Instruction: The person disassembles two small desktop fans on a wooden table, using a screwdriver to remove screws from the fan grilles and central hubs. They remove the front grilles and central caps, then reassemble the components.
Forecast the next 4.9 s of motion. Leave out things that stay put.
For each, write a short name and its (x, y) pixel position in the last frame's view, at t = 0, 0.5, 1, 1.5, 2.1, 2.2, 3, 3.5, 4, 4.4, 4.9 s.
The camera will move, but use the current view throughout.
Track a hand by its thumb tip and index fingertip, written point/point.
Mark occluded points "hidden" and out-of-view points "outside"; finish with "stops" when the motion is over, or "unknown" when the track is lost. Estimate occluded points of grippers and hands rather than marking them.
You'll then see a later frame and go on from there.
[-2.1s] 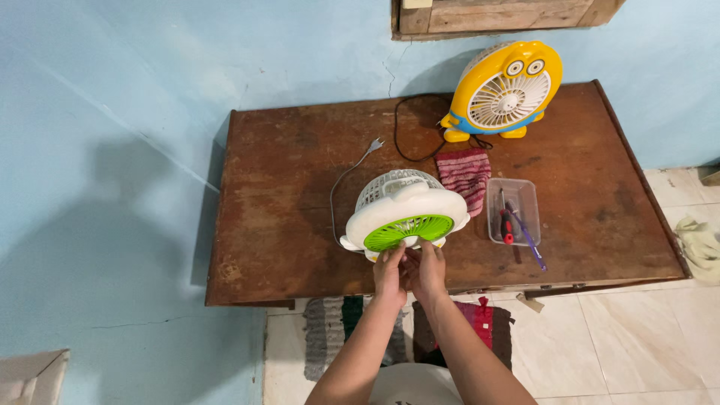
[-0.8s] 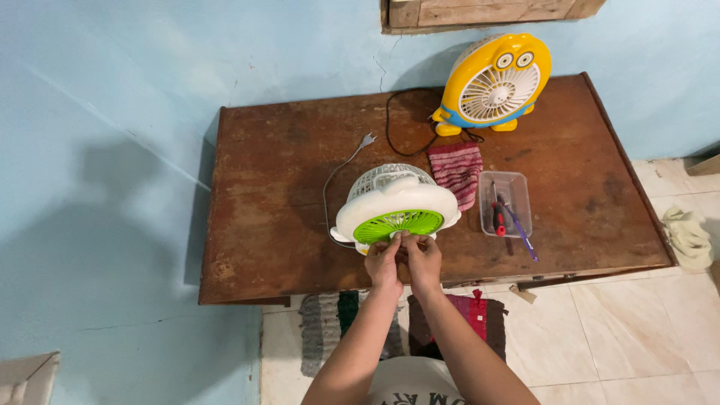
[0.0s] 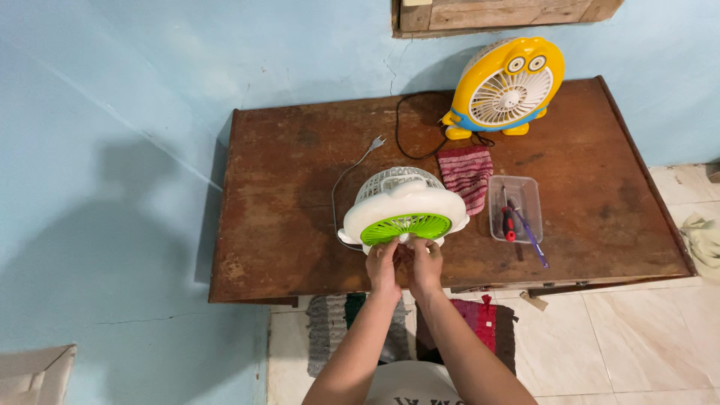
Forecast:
left hand: (394, 239)/(389, 242) (397, 240)/(395, 241) (392, 239)/(393, 236) (396, 238)/(394, 239) (387, 240)/(389, 238) (388, 241)/(389, 238) (423, 225)/(429, 186) (421, 214)/(428, 178) (420, 214)/(426, 179) (418, 214)/(428, 180) (421, 216)/(431, 182)
right hand: (416, 239)/(417, 239) (411, 240)/(416, 240) (406, 235)/(408, 237) (415, 234)/(408, 237) (399, 234)/(414, 237) (402, 235)/(415, 236) (415, 238)/(419, 240) (408, 237)/(421, 234) (421, 232)/(418, 234) (413, 238)/(423, 238) (408, 244)/(423, 241)

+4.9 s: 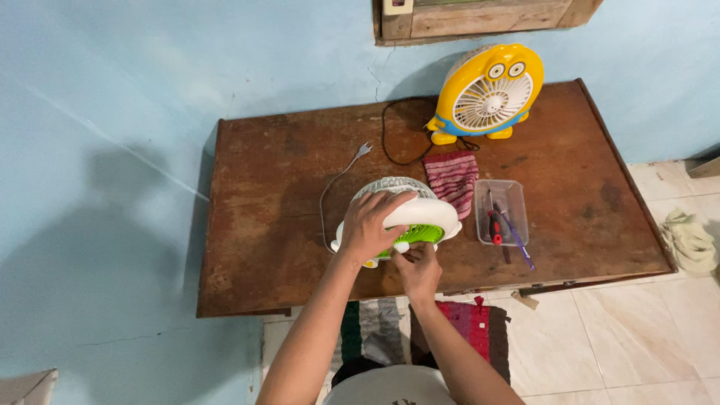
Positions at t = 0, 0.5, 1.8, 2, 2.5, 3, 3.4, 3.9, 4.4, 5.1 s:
white and green desk fan: (398, 219) (399, 222) (399, 228) (403, 227) (395, 217) (368, 171) (352, 131) (338, 105) stops
left hand: (405, 227)/(412, 193) (404, 231)/(414, 197) (401, 236)/(409, 200) (378, 243)/(366, 201) (357, 247)/(339, 217) (335, 199)/(316, 171) (321, 160)/(302, 135) (307, 131)/(292, 108) (305, 123)/(288, 103) (433, 110)/(432, 92)
right hand: (395, 254)/(410, 250) (398, 251)/(406, 249) (404, 254)/(403, 255) (430, 257)/(439, 251) (438, 232)/(443, 207) (411, 186)/(410, 161) (393, 144)/(397, 119) (377, 120)/(381, 97) (388, 124)/(399, 96) (503, 94)/(507, 76)

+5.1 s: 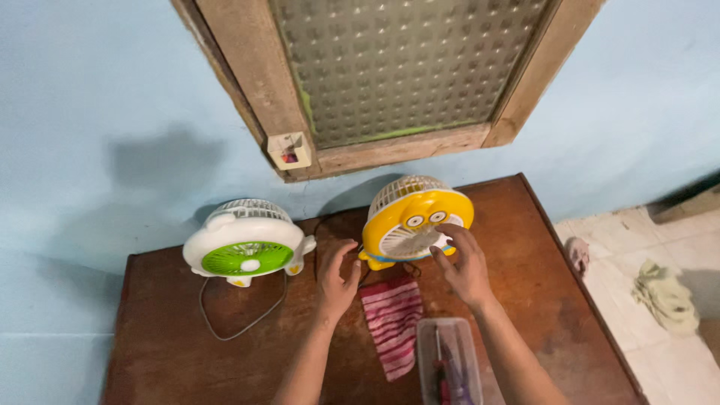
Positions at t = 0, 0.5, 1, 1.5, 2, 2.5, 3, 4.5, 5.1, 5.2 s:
yellow and blue desk fan: (416, 224) (440, 219) (431, 233) (328, 338) outside outside outside stops
round white fan grille: (420, 239) (443, 239) (436, 250) (329, 349) outside outside outside stops
small white hub cap: (421, 241) (444, 241) (438, 253) (330, 352) outside outside stops
left hand: (356, 260)/(353, 242) (413, 232)/(393, 206) (402, 253)/(380, 230) (269, 364)/(237, 343) outside/(230, 389) outside/(246, 393) outside outside outside outside
right hand: (434, 248)/(438, 227) (485, 226)/(490, 204) (484, 237)/(487, 206) (372, 324)/(372, 285) (343, 394)/(353, 365) outside/(363, 382) outside outside outside outside

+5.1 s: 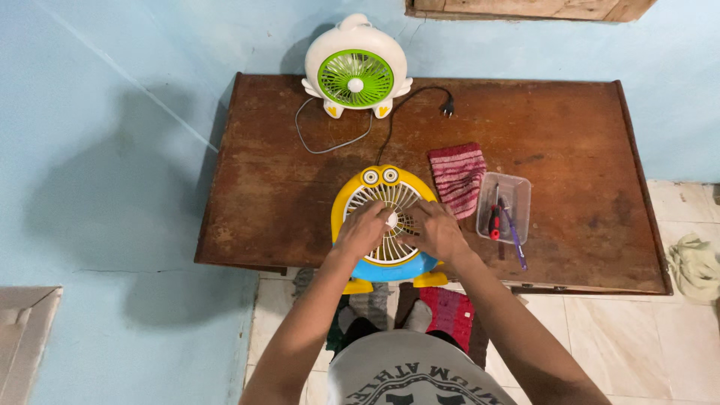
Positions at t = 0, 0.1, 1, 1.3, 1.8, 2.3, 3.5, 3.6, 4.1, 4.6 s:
left hand: (387, 228)/(390, 211) (392, 224)/(388, 208) (383, 227)/(398, 214) (393, 228)/(387, 208) (392, 231)/(397, 209) (379, 227)/(382, 209) (383, 235)/(374, 219) (383, 234)/(372, 228) (382, 233)/(373, 215) (377, 231)/(376, 219)
right hand: (401, 243)/(407, 211) (401, 242)/(408, 212) (401, 243)/(404, 207) (400, 242)/(403, 208) (401, 236)/(405, 206) (391, 232)/(388, 208) (394, 225)/(395, 205) (395, 222)/(393, 205) (389, 234)/(388, 206) (393, 231)/(386, 201)

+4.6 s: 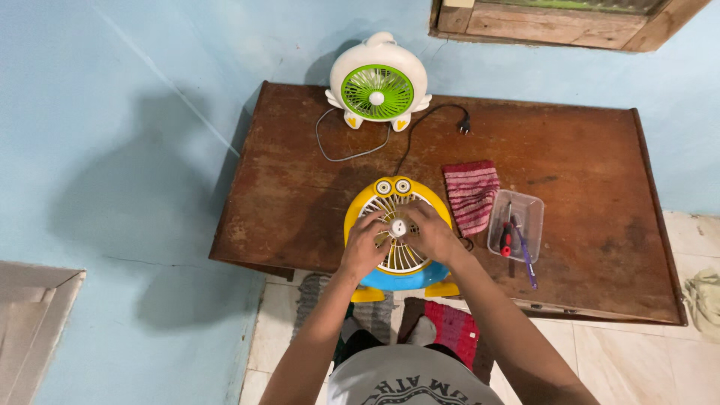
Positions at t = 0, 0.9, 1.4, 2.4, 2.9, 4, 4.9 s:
round white fan grille: (397, 230) (399, 230) (398, 229) (398, 229) (400, 223) (388, 224) (389, 214)
small white hub cap: (398, 227) (399, 227) (476, 248) (487, 263) hidden hidden hidden
left hand: (388, 240)/(388, 228) (387, 239)/(384, 229) (438, 265)/(441, 259) (488, 280)/(491, 273) (393, 258)/(393, 242) (382, 250)/(375, 220) (380, 250)/(379, 231)
right hand: (404, 240)/(399, 210) (403, 240)/(399, 215) (495, 247)/(477, 248) (503, 267)/(499, 257) (438, 249)/(433, 218) (412, 246)/(411, 216) (421, 222)/(426, 201)

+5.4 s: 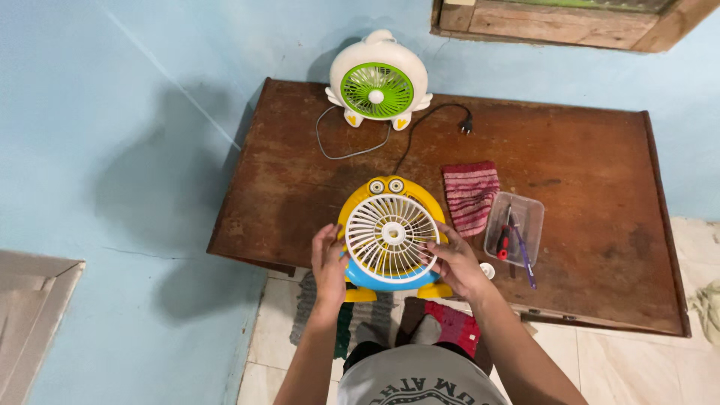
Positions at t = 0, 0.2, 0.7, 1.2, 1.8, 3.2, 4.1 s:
round white fan grille: (393, 236) (399, 237) (436, 231) (596, 249) (606, 244) (603, 236) (603, 236)
red and black screwdriver: (504, 239) (504, 239) (504, 239) (504, 239) (504, 239) (512, 232) (406, 208)
left hand: (340, 241)/(332, 224) (347, 241)/(358, 226) (411, 245)/(405, 229) (570, 257)/(558, 236) (581, 258)/(570, 250) (513, 234)/(523, 225) (440, 213)/(441, 210)
right hand: (431, 245)/(434, 223) (438, 251)/(443, 224) (500, 284)/(493, 276) (644, 277)/(637, 266) (653, 262)/(653, 256) (528, 232)/(537, 221) (448, 233)/(445, 216)

